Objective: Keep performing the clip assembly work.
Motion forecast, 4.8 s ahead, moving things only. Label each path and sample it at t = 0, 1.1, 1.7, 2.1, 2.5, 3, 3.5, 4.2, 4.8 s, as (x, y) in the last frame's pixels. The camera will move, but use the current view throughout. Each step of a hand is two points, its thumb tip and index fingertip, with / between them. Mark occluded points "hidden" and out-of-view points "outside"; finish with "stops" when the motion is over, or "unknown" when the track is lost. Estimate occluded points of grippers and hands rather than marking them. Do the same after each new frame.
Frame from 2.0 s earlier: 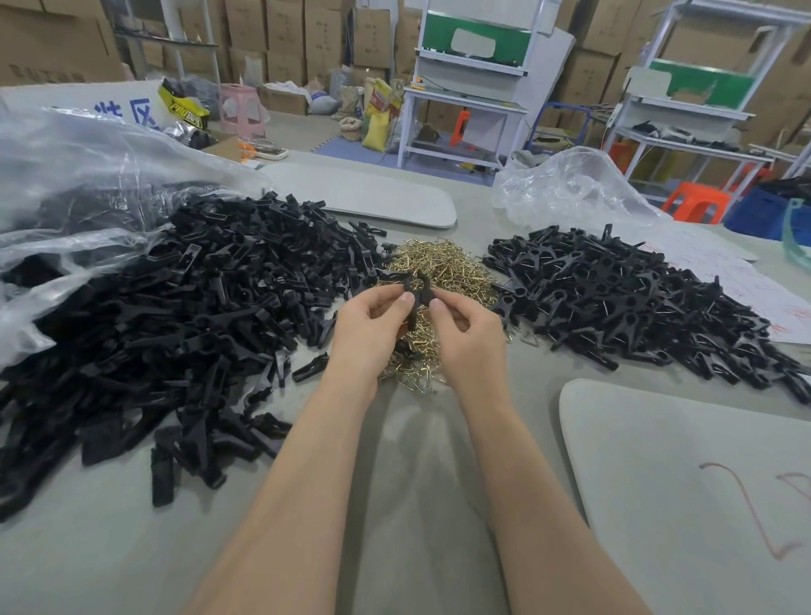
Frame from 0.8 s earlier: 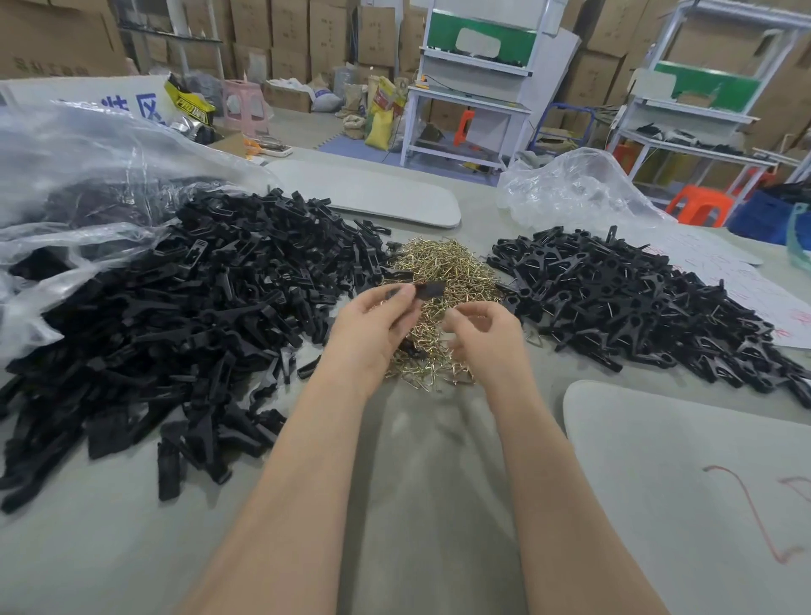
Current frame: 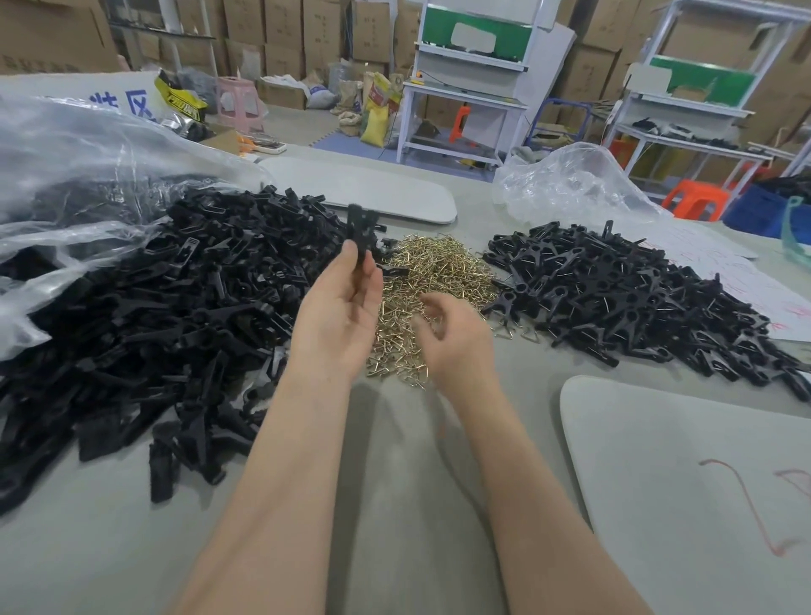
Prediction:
black plastic clip: (361, 233) (422, 307) (431, 317) (434, 323) (469, 323) (471, 322) (436, 332) hidden hidden
brass wire spring: hidden (472, 311) (455, 313) (448, 324) hidden hidden hidden hidden hidden
left hand: (359, 248)/(368, 249) (420, 315)/(417, 299) (421, 326)/(430, 305) (425, 329)/(430, 312) (467, 337)/(472, 323) (479, 335)/(486, 305) (441, 343)/(441, 323) (267, 271)/(271, 255) (353, 276)/(362, 268)
right hand: (410, 314)/(418, 291) (487, 290)/(482, 288) (459, 306)/(461, 307) (451, 313)/(457, 313) (484, 300)/(445, 325) (499, 310)/(441, 313) (449, 324)/(449, 307) (320, 315)/(325, 298) (385, 287)/(393, 276)

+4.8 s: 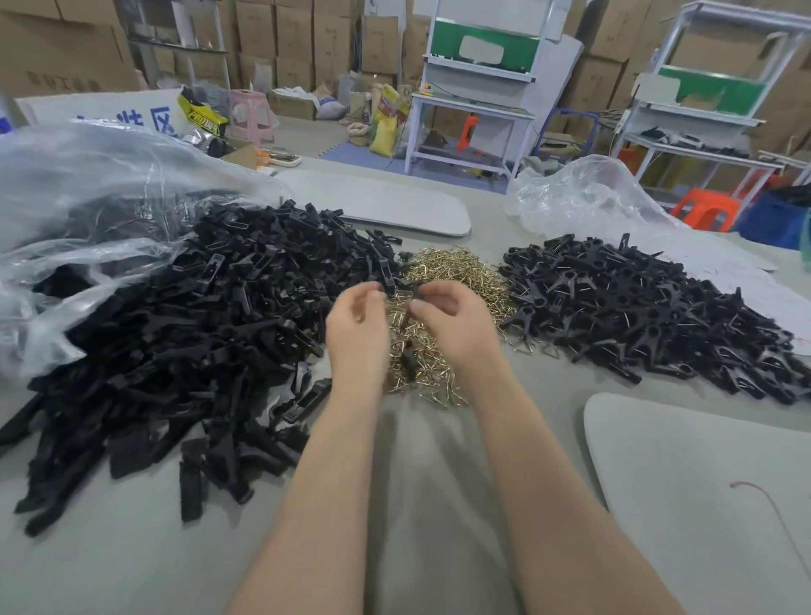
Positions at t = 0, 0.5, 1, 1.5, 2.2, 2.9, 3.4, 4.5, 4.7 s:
black plastic clip: (408, 359) (411, 357) (436, 306) (441, 309) (451, 318) (409, 293) (458, 303) (454, 328) (452, 329)
brass wire spring: hidden hidden hidden hidden hidden (465, 326) (489, 302) (468, 322) (467, 325)
left hand: (375, 292)/(383, 284) (381, 296)/(380, 290) (437, 316)/(437, 312) (437, 321)/(440, 307) (443, 308)/(447, 304) (408, 302)/(404, 302) (451, 322)/(449, 308) (444, 337)/(443, 321) (442, 339)/(445, 324)
right hand: (407, 302)/(414, 292) (397, 358)/(415, 355) (449, 315)/(443, 298) (452, 316)/(448, 306) (456, 312)/(459, 312) (461, 321)/(464, 323) (491, 294)/(487, 298) (481, 312)/(474, 310) (479, 316)/(474, 319)

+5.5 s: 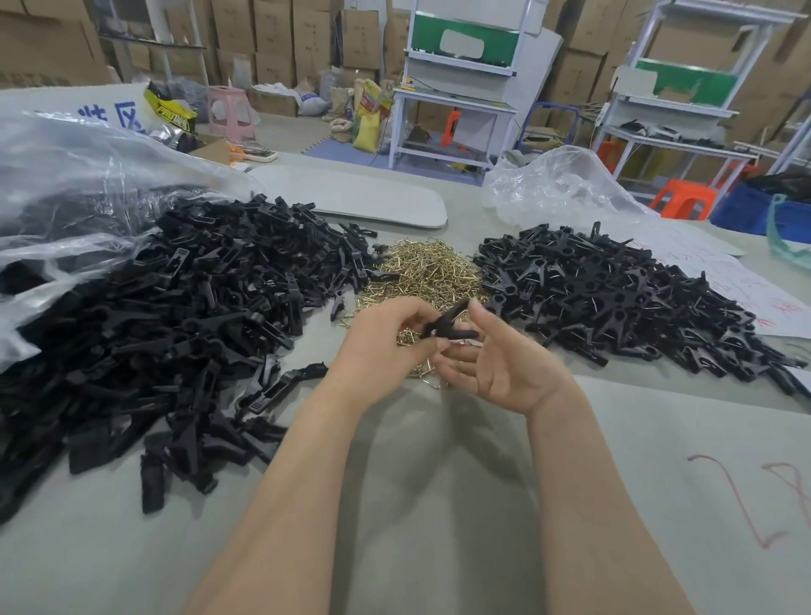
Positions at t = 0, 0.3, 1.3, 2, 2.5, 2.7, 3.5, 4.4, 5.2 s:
black plastic clip: (447, 325) (455, 327) (457, 307) hidden hidden hidden hidden hidden hidden
black plastic clip: hidden hidden hidden hidden hidden (335, 303) (413, 301) (398, 305) (407, 298)
left hand: (442, 343)/(449, 325) (449, 342)/(455, 323) (433, 333)/(425, 297) (259, 306)/(258, 283) (252, 298)/(251, 278) (301, 289)/(297, 273) (393, 300)/(382, 303) (388, 293)/(398, 296) (400, 301)/(404, 289)
right hand: (463, 304)/(434, 330) (465, 300)/(419, 333) (456, 299)/(461, 284) (348, 291)/(343, 288) (298, 308)/(304, 296) (317, 302)/(320, 291) (411, 307)/(409, 289) (414, 307)/(401, 292) (423, 304)/(417, 291)

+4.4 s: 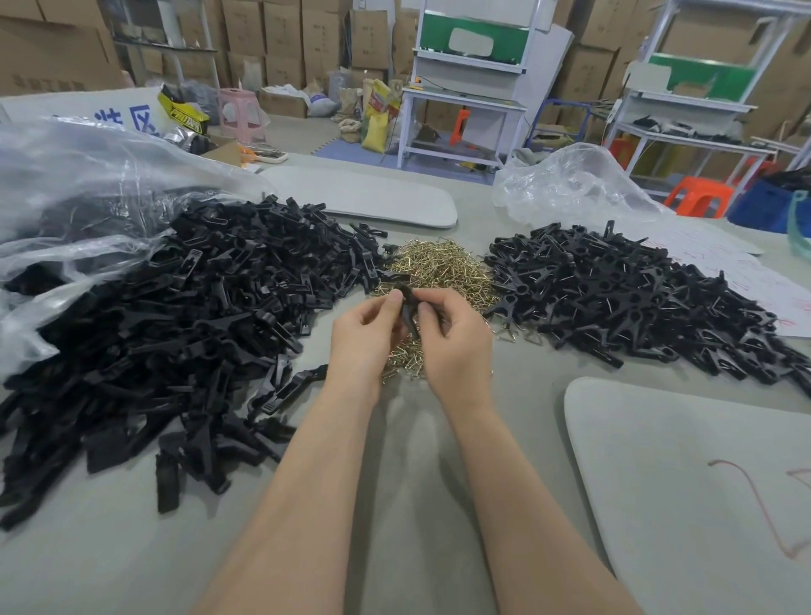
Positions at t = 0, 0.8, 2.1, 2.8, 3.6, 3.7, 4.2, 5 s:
black plastic clip: (409, 306) (418, 298) (422, 298) (424, 300) (433, 312) (432, 309) (377, 284) (424, 313)
left hand: (399, 294)/(409, 296) (411, 301)/(415, 289) (411, 294)/(417, 286) (415, 294)/(424, 286) (431, 302)/(436, 289) (428, 302)/(433, 296) (380, 294)/(388, 297) (424, 319)/(421, 303)
right hand: (425, 308)/(413, 293) (435, 305)/(429, 292) (438, 303)/(427, 285) (444, 303)/(433, 287) (438, 309)/(428, 297) (442, 303)/(442, 295) (415, 344)/(415, 338) (477, 303)/(478, 301)

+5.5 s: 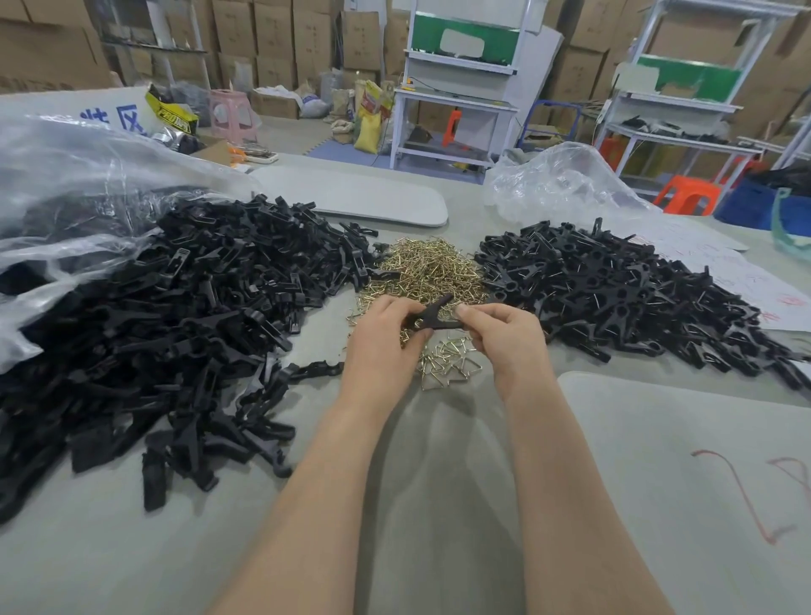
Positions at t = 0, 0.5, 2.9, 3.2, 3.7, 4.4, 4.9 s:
black plastic clip: hidden hidden (385, 275) (391, 297) (308, 267) (416, 297) (415, 296)
left hand: (427, 325)/(426, 303) (442, 336)/(439, 318) (333, 275)/(329, 256) (400, 298)/(396, 291) (312, 248)/(315, 244) (401, 301)/(408, 287) (415, 307)/(410, 295)
right hand: (453, 307)/(456, 314) (449, 305)/(450, 315) (360, 286)/(366, 281) (387, 318)/(385, 285) (341, 325)/(356, 297) (424, 305)/(426, 284) (424, 307)/(421, 286)

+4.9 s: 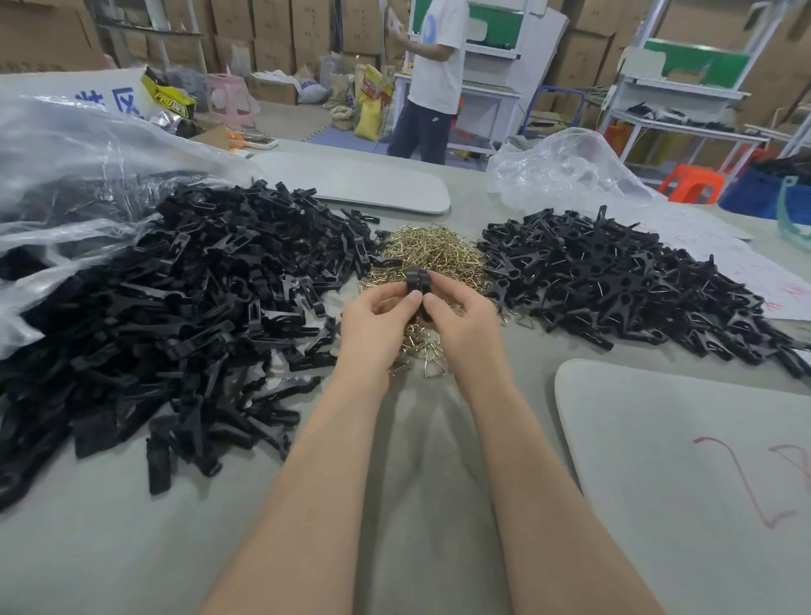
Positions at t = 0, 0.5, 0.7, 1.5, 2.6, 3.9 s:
black plastic clip: (418, 283) (425, 285) (426, 286) (423, 283) (427, 286) (383, 275)
left hand: (418, 294)/(413, 282) (411, 290)/(415, 277) (412, 289)/(413, 276) (413, 286)/(413, 278) (424, 274)/(423, 272) (385, 269)/(390, 273)
right hand: (428, 294)/(424, 273) (429, 296)/(420, 284) (438, 292)/(421, 282) (438, 286)/(432, 276) (438, 280)/(425, 290) (441, 295)/(438, 295)

